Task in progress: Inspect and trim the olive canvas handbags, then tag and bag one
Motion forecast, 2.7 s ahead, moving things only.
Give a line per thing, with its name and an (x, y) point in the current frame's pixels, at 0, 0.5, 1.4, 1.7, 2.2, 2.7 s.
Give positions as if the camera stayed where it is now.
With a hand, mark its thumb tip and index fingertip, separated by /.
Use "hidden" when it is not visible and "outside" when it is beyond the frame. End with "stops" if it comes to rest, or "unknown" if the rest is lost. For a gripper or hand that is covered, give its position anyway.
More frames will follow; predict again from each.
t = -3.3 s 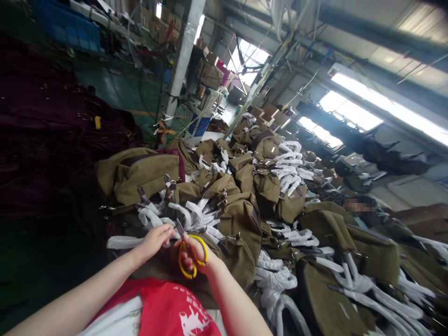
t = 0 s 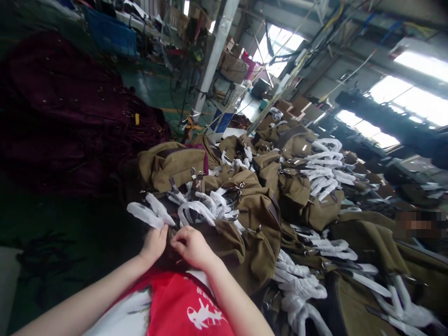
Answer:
olive canvas handbag with wrapped handles: (168, 245) (98, 266) (115, 295) (120, 293) (125, 288) (125, 288)
left hand: (166, 224)/(170, 230) (128, 209)/(129, 219) (149, 259)/(151, 246) (151, 260)/(152, 248) (163, 260)/(165, 250) (163, 258)/(165, 251)
right hand: (173, 243)/(172, 244) (113, 271)/(100, 273) (158, 254)/(158, 254) (171, 267)/(171, 269) (176, 272)/(170, 259) (169, 265)/(169, 264)

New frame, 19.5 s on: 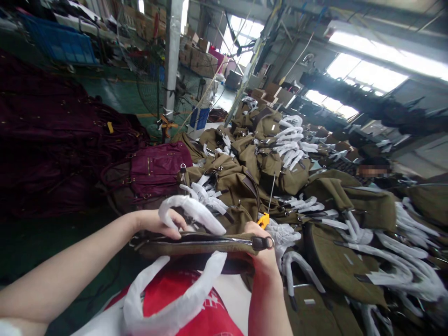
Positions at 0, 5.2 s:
orange air blow gun: (264, 220) (264, 261)
olive canvas handbag with wrapped handles: (199, 250) (167, 168)
right hand: (242, 242)/(244, 245) (274, 253)/(257, 252)

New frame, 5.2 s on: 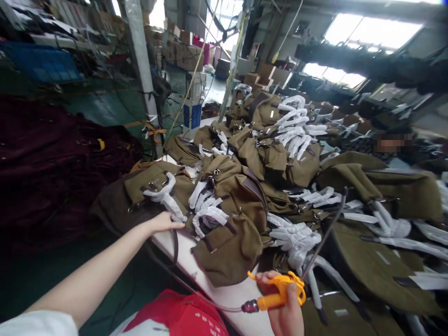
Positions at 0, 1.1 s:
orange air blow gun: (283, 288) (231, 282)
olive canvas handbag with wrapped handles: (227, 250) (186, 268)
right hand: (295, 279)/(273, 276) (205, 222)/(208, 216)

